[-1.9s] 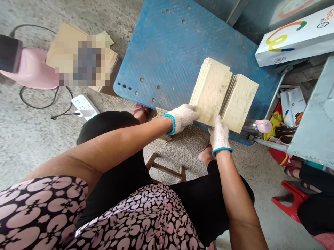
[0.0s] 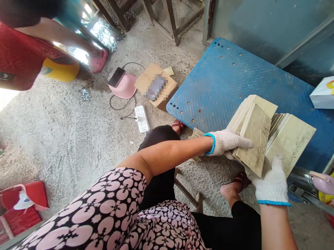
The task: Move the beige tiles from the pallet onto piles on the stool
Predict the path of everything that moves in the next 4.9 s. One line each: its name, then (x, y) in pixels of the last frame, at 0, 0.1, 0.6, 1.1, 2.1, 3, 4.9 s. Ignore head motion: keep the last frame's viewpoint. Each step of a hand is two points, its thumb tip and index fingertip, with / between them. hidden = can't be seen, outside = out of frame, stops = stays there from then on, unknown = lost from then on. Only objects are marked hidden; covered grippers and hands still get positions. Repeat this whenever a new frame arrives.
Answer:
bunch of beige tiles: (254, 139) (256, 138) (259, 134) (269, 149) (223, 166) (219, 154) hidden
bunch of beige tiles: (262, 106) (262, 106) (262, 106) (262, 106) (262, 106) (262, 106) (256, 122)
left hand: (254, 148)/(248, 149) (255, 145)/(250, 147) (259, 151)/(258, 154) (256, 154)/(250, 157) (225, 141)/(222, 138) (222, 141)/(222, 140) (231, 141)/(232, 138)
right hand: (278, 155)/(260, 149) (286, 160)/(264, 150) (269, 156)/(260, 147) (291, 172)/(280, 161) (225, 169)/(229, 171) (222, 158)/(225, 157) (246, 149)/(242, 151)

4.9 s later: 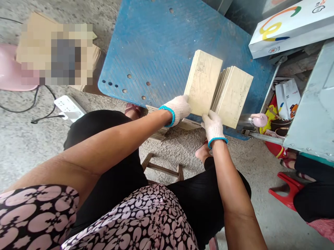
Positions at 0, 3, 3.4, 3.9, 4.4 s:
bunch of beige tiles: (205, 83) (185, 131) (185, 130) hidden hidden
right hand: (203, 114)/(201, 117) (188, 138)/(192, 134) (186, 136)/(190, 132) (188, 127)/(189, 123) (201, 114)/(206, 108)

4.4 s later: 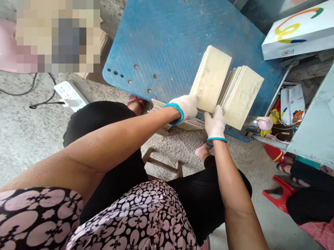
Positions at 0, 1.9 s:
bunch of beige tiles: (213, 79) (223, 84)
left hand: (194, 111)/(193, 105) (206, 118)/(201, 119)
right hand: (207, 113)/(212, 108) (229, 104)/(228, 100)

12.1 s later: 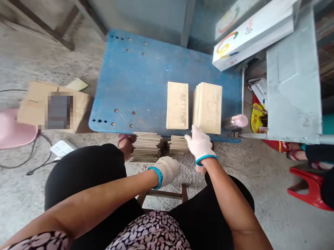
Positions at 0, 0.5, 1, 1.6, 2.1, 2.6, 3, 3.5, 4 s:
bunch of beige tiles: (178, 106) (178, 106) (178, 106) (177, 104) (178, 103) (180, 107) (183, 113) (204, 153) (177, 157)
left hand: (171, 173)/(174, 171) (173, 136)/(169, 124) (173, 133)/(173, 127) (173, 132)/(173, 128) (171, 124)/(171, 120) (177, 128)/(176, 125) (163, 129)/(158, 127) (161, 124)/(158, 119) (171, 131)/(169, 126)
right hand: (186, 136)/(191, 131) (185, 129)/(189, 126) (184, 127)/(186, 127) (185, 126)/(189, 131) (187, 122)/(191, 121) (186, 116)/(185, 114) (193, 121)/(197, 116) (217, 151)/(215, 143) (182, 162)/(185, 160)

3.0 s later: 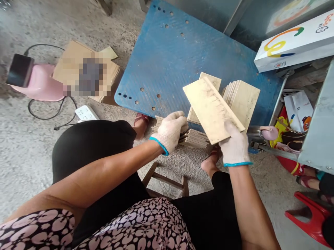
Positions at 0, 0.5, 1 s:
bunch of beige tiles: (213, 110) (225, 157) (191, 151)
left hand: (189, 120)/(185, 117) (190, 115)/(188, 109) (198, 125)/(196, 119)
right hand: (225, 121)/(227, 116) (241, 158)/(239, 150) (195, 157)/(197, 155)

